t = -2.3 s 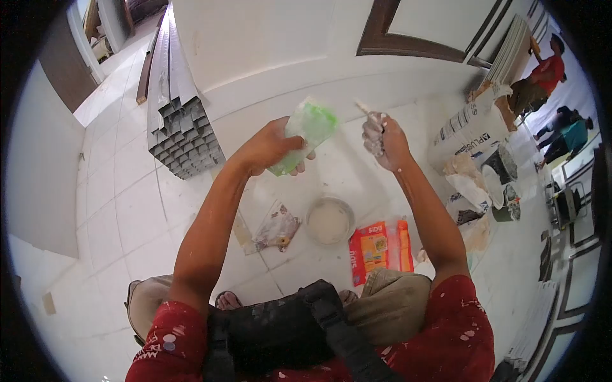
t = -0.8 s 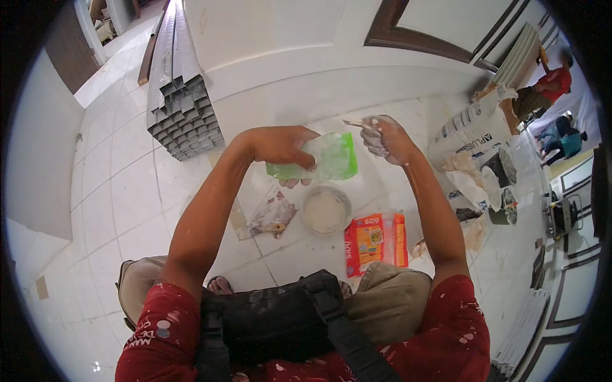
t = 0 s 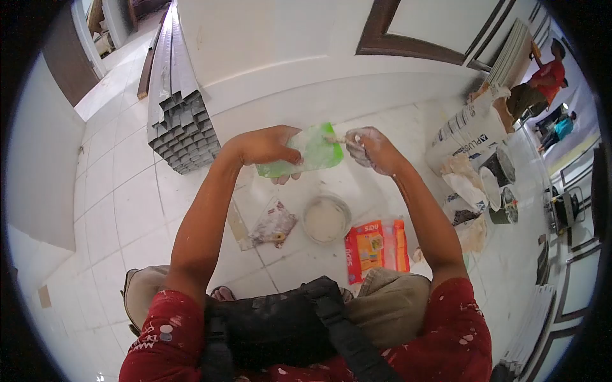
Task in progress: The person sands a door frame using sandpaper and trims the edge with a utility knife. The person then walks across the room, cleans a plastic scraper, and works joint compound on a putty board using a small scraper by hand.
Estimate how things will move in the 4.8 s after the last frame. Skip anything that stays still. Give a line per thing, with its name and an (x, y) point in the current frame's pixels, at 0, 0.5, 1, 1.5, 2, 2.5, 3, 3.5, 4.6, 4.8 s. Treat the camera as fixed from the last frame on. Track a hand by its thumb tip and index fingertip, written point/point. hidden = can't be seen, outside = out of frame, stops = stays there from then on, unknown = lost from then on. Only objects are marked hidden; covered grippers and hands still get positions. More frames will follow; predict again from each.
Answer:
green plastic scraper: (306, 150) (297, 165) (241, 197) (245, 197) stops
red plaster-covered putty board: (273, 226) (273, 226) (273, 226) (273, 226) (282, 222) (268, 229) (302, 150) (284, 126) (265, 88) (271, 87)
small metal scraper: (340, 140) (360, 120) (329, 188) (324, 191) (328, 194) (329, 196) (339, 157) (323, 167) (342, 123) (322, 122)
left hand: (301, 165)/(311, 155) (296, 157)/(298, 155) (238, 201)/(235, 204) (236, 195)/(228, 190) (284, 226)/(286, 211) (273, 225)/(278, 201) (286, 155)/(293, 151) (284, 119)/(285, 116) (260, 87)/(256, 81) (267, 87)/(265, 82)
right hand: (352, 137)/(353, 147) (373, 119)/(368, 131) (339, 191)/(338, 196) (328, 197)/(328, 198) (333, 200)/(335, 202) (333, 200)/(333, 202) (342, 164)/(341, 167) (332, 166)/(335, 174) (354, 123)/(353, 133) (331, 130)/(324, 136)

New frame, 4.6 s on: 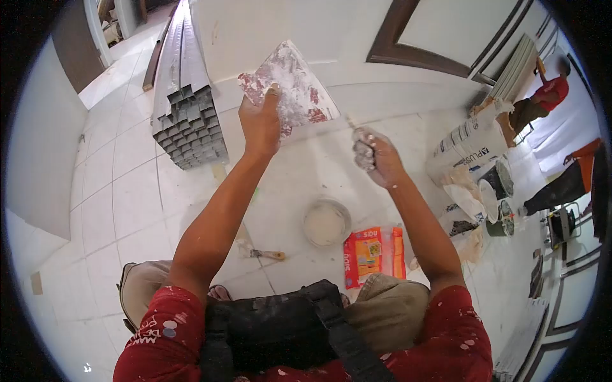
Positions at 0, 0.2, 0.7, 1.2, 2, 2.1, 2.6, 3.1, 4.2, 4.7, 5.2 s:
red plaster-covered putty board: (289, 88) (295, 88) (297, 93) (310, 106) (320, 128) (318, 126) (316, 115) (314, 131) (304, 135) (301, 135) (304, 144)
small metal scraper: (354, 129) (334, 126) (368, 116) (342, 148) (362, 128) (363, 124) (363, 133) (360, 115) (330, 161) (338, 147) (343, 132)
left hand: (275, 87)/(271, 80) (283, 88)/(281, 83) (284, 91)/(284, 86) (300, 94)/(301, 97) (311, 115)/(313, 116) (308, 114)/(312, 115) (301, 100)/(312, 102) (311, 116)/(313, 111) (300, 119)/(303, 118) (297, 123)/(298, 119) (301, 129)/(301, 127)
right hand: (365, 130)/(364, 140) (343, 135)/(335, 141) (379, 123)/(371, 126) (356, 144)/(350, 149) (378, 122)/(367, 132) (379, 121)/(364, 127) (364, 145)/(361, 127) (372, 122)/(366, 115) (339, 169)/(339, 166) (342, 154)/(336, 146) (347, 144)/(348, 135)

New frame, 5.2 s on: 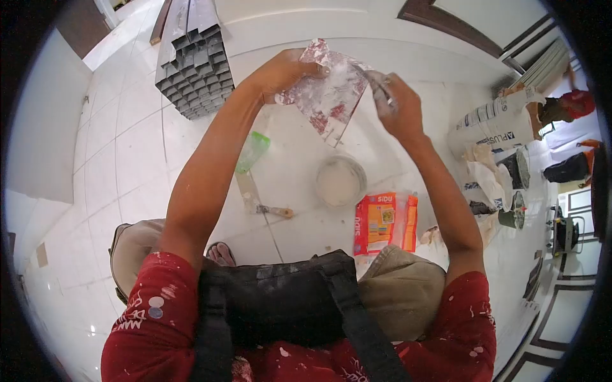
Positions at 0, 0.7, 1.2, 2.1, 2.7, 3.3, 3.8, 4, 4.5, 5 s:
red plaster-covered putty board: (325, 90) (325, 80) (328, 82) (331, 85) (331, 79) (333, 77) (330, 74) (328, 74) (322, 51) (326, 35)
small metal scraper: (371, 82) (353, 93) (373, 76) (344, 120) (350, 113) (350, 103) (349, 114) (340, 117) (338, 107) (379, 62)
left hand: (323, 72)/(323, 72) (323, 63)/(324, 58) (325, 64)/(329, 60) (328, 50)/(332, 56) (323, 42)/(329, 50) (326, 45)/(331, 48) (319, 39)/(325, 43) (316, 39)/(323, 43) (301, 27)/(307, 35) (304, 24)/(323, 20)
right hand: (375, 96)/(377, 86) (361, 104)/(355, 89) (366, 93)/(363, 77) (352, 112)/(348, 97) (343, 119)/(344, 106) (351, 109)/(350, 97) (352, 117)/(346, 104) (355, 117)/(347, 104) (344, 126)/(328, 96) (374, 71)/(373, 56)

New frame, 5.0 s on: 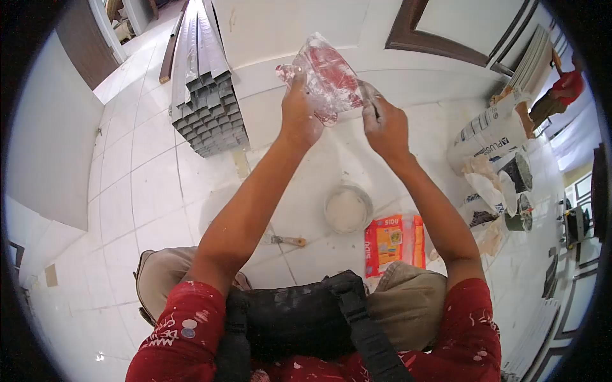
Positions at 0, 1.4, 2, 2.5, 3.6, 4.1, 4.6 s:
red plaster-covered putty board: (322, 78) (318, 81) (339, 115) (328, 96) (323, 89) (317, 85) (312, 79)
small metal scraper: (368, 97) (349, 110) (375, 121) (368, 106) (354, 111) (334, 122) (340, 108)
left hand: (303, 71)/(319, 65) (297, 76)/(305, 71) (321, 94)/(327, 96) (316, 87)/(326, 84) (310, 82)/(323, 71) (305, 76)/(318, 66) (302, 76)/(313, 65)
right hand: (365, 106)/(363, 93) (350, 118)/(348, 109) (366, 115)/(364, 118) (366, 116)/(367, 110) (345, 120)/(343, 110) (328, 121)/(328, 115) (335, 110)/(338, 109)

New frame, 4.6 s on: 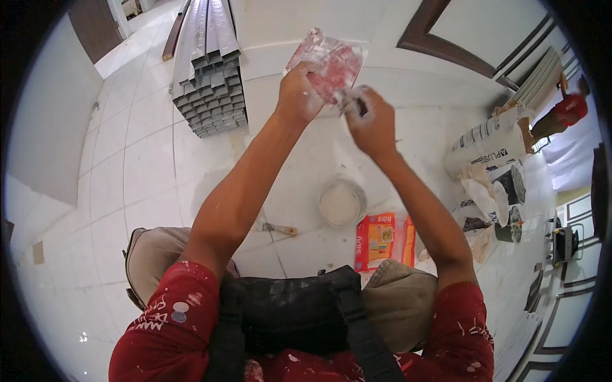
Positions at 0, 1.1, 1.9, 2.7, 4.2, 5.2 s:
red plaster-covered putty board: (326, 67) (321, 69) (319, 66) (314, 45) (316, 25) (326, 33)
small metal scraper: (352, 99) (356, 89) (351, 101) (353, 86) (345, 76) (382, 83)
left hand: (317, 62)/(328, 53) (313, 63)/(320, 50) (311, 61)/(318, 47) (309, 43)/(318, 35) (307, 32)/(329, 28) (311, 34)/(328, 28)
right hand: (346, 100)/(349, 100) (352, 96)/(353, 92) (347, 100)/(349, 97) (347, 87)/(350, 93) (350, 84)/(343, 98) (386, 81)/(381, 90)

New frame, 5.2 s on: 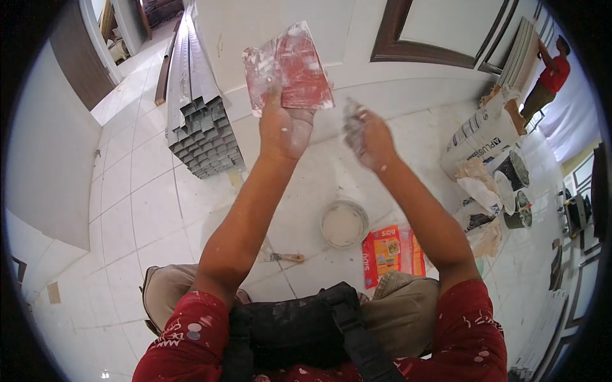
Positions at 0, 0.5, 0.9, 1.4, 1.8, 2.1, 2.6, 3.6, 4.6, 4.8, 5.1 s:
red plaster-covered putty board: (288, 72) (284, 64) (279, 65) (281, 62) (292, 86) (288, 85) (287, 83) (277, 76) (261, 69) stops
small metal scraper: (352, 107) (323, 110) (337, 114) (367, 104) (338, 117) (325, 123) (323, 121) (326, 119) (327, 106) (334, 102) (332, 107)
left hand: (274, 77)/(290, 66) (276, 74)/(291, 63) (272, 73)/(283, 59) (269, 70)/(283, 60) (282, 83)/(287, 72) (281, 83)/(286, 69) (280, 83)/(283, 75) (288, 89)/(287, 76) (290, 97)/(270, 87) (280, 87)/(278, 82) (281, 86)/(277, 75)
right hand: (355, 104)/(352, 114) (330, 113)/(333, 129) (342, 105)/(341, 119) (369, 98)/(365, 112) (337, 126)/(337, 137) (330, 132)/(330, 134) (327, 128)/(330, 132) (329, 126)/(328, 132) (323, 122)/(330, 105) (329, 115)/(337, 104) (329, 118)/(334, 110)

